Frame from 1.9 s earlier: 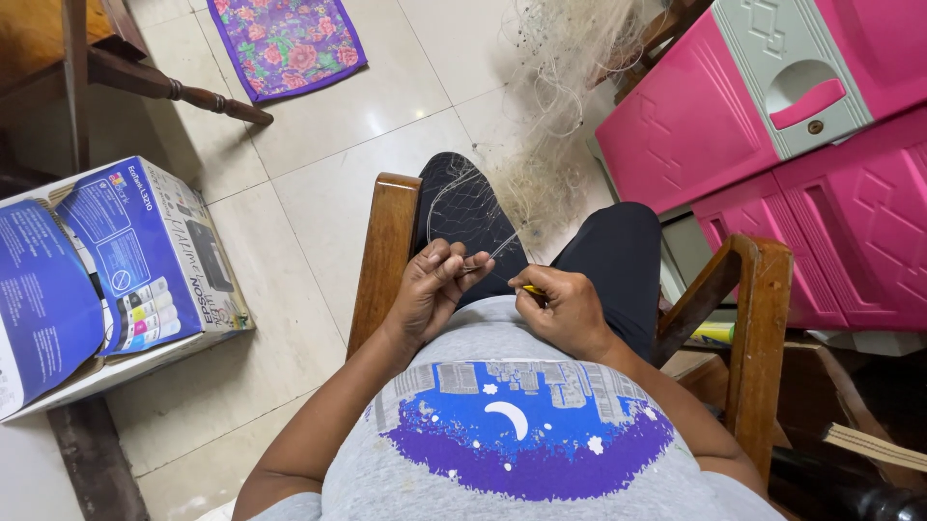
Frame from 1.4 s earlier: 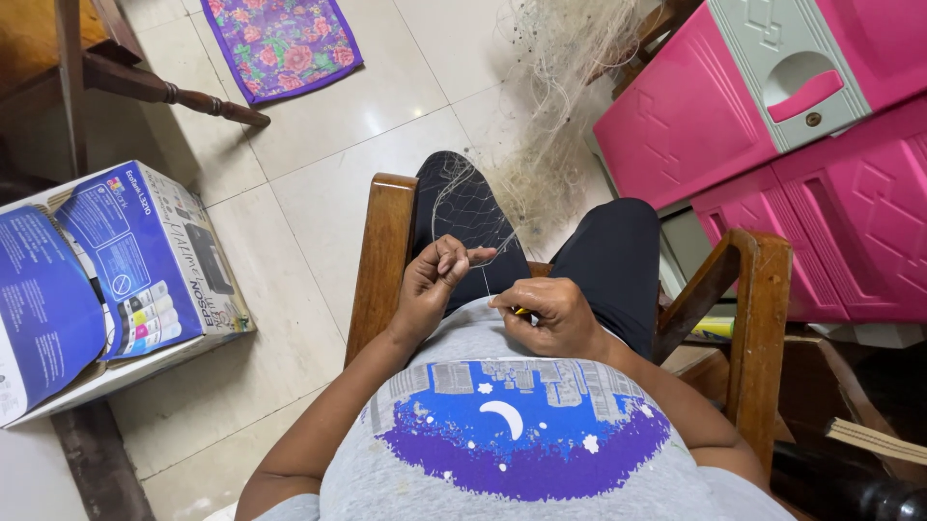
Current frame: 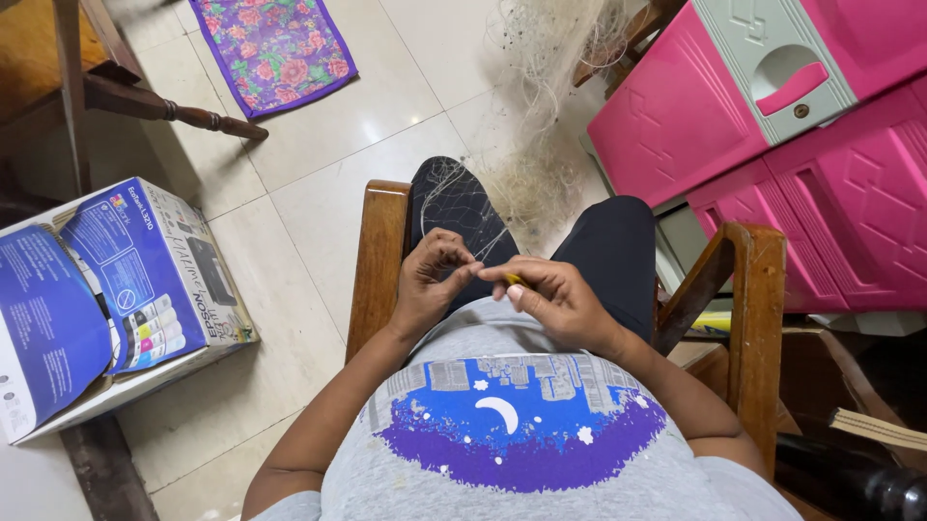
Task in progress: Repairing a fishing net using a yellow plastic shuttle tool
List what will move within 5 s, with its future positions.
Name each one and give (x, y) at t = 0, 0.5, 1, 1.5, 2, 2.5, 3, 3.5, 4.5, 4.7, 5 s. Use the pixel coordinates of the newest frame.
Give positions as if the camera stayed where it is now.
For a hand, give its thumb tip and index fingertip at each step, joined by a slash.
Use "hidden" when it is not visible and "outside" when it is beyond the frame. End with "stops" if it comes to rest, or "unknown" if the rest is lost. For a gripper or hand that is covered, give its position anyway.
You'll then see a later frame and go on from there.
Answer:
yellow plastic netting shuttle: (516, 281) (523, 297) (498, 261) (497, 267) (506, 301) (504, 307) (513, 335) (507, 269) (512, 268) (509, 274) (582, 312)
left hand: (476, 263)/(469, 262) (455, 242)/(450, 242) (459, 246)/(464, 246) (469, 254)/(476, 255) (477, 245)/(479, 246) (461, 229)/(468, 237) (477, 237)/(469, 234) (469, 256)/(462, 223) (487, 268)/(482, 245) (486, 267)/(479, 244) (461, 245)/(451, 223)
right hand: (509, 287)/(483, 275) (526, 302)/(510, 247) (500, 262)/(493, 258) (495, 268)/(497, 257) (514, 324)/(506, 320) (495, 319)/(477, 298) (498, 331)/(477, 325) (514, 271)/(498, 261) (494, 277)/(504, 273) (487, 283)/(483, 277) (574, 316)/(576, 310)

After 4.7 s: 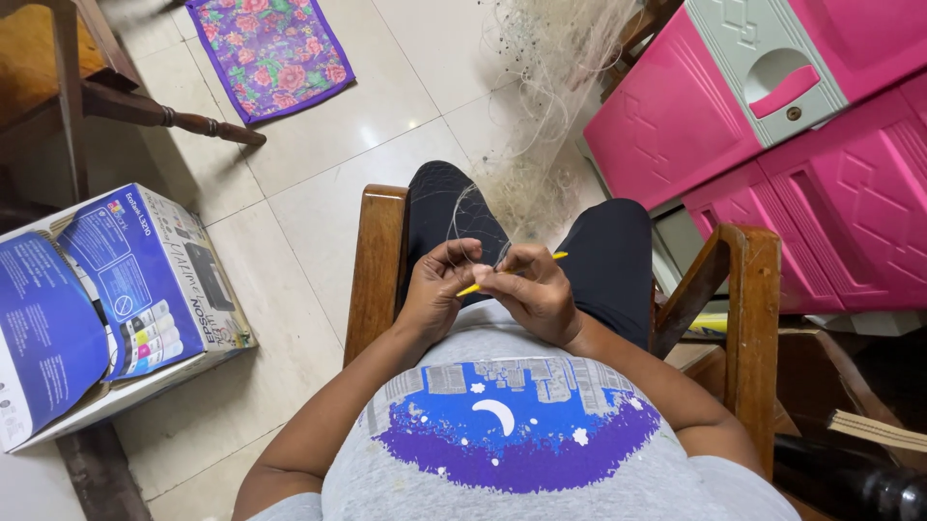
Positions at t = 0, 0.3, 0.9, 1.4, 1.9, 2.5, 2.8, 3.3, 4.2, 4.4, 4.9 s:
yellow plastic netting shuttle: (507, 275) (580, 312) (612, 288) (664, 251) (530, 339) (515, 277) (537, 259) (500, 262) (512, 269) (510, 272) (653, 366)
left hand: (484, 268)/(477, 246) (460, 246)/(449, 225) (451, 250)/(453, 244) (434, 260)/(432, 271) (461, 256)/(441, 247) (457, 251)/(442, 249) (451, 243)/(441, 241) (457, 243)/(449, 241) (475, 263)/(460, 265) (474, 263)/(458, 267) (456, 257)/(441, 262)
right hand: (485, 284)/(481, 278) (573, 316)/(574, 311) (579, 279)/(566, 278) (622, 236)/(614, 231) (497, 352)/(473, 360) (497, 258)/(483, 248) (517, 227)/(510, 232) (504, 263)/(501, 261) (499, 277)/(504, 266) (515, 267)/(513, 256) (686, 394)/(678, 389)

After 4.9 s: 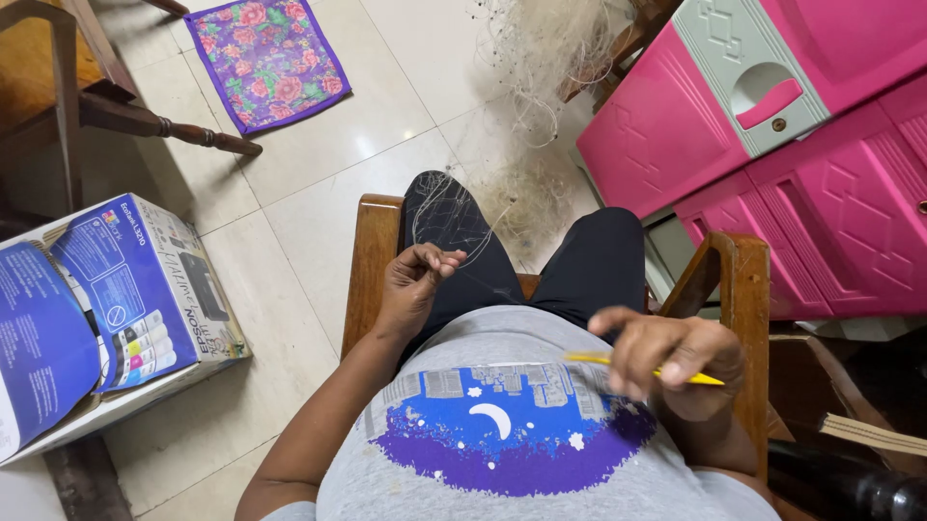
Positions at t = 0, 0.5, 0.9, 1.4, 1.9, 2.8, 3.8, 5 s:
yellow plastic netting shuttle: (645, 369) (690, 265) (687, 371) (651, 391) (653, 306) (498, 251) (553, 319) (481, 297)
translucent nylon fishing net: (471, 214) (454, 210) (444, 208) (440, 207) (449, 215) (453, 219) (460, 217) (467, 216)
left hand: (452, 265)/(437, 271) (420, 265)/(409, 273) (409, 263)/(409, 268) (393, 270)/(383, 268) (410, 274)/(401, 278) (441, 286)/(431, 287) (445, 268)/(430, 278) (457, 274)/(435, 273)
right hand: (677, 395)/(670, 391) (672, 264)/(670, 251) (683, 362)/(659, 356) (654, 390)/(626, 397) (645, 281)/(630, 289) (462, 265)/(472, 264) (554, 323)/(550, 319) (492, 306)/(466, 293)

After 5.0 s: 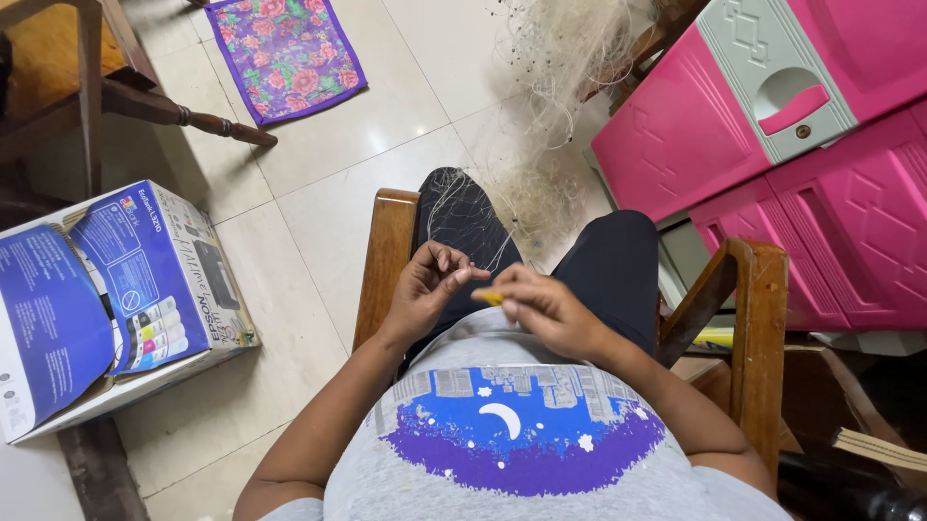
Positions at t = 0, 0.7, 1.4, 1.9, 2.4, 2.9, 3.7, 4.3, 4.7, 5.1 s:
yellow plastic netting shuttle: (494, 297) (496, 280) (514, 294) (540, 259) (596, 295) (642, 246) (506, 323) (504, 324) (545, 300) (529, 260)
left hand: (470, 272)/(449, 271) (475, 271)/(454, 270) (484, 280)/(462, 294) (468, 261)/(450, 275) (465, 265)/(444, 273) (458, 264)/(443, 277) (454, 260)/(452, 264) (456, 260)/(448, 262) (452, 259)/(438, 264) (466, 273)/(451, 276)
right hand: (505, 306)/(479, 292) (499, 282)/(499, 279) (486, 297)/(478, 293) (537, 272)/(528, 252) (551, 303)/(541, 303) (597, 241)/(592, 232) (471, 350)/(459, 347) (471, 354)/(458, 350) (516, 302)/(501, 303) (502, 261)/(492, 255)

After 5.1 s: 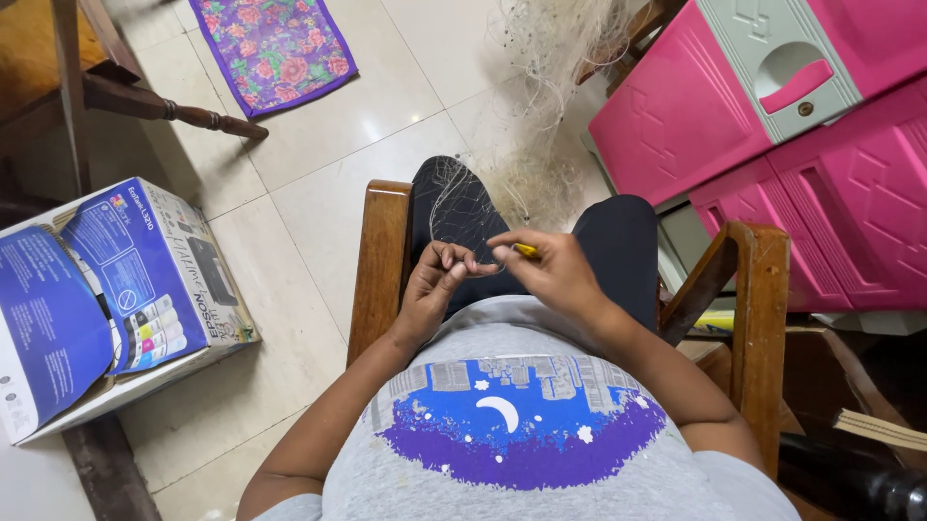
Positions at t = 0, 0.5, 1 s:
yellow plastic netting shuttle: (527, 250) (515, 250) (595, 297)
right hand: (499, 253)/(489, 247) (476, 249)/(478, 261) (566, 299)/(547, 270)

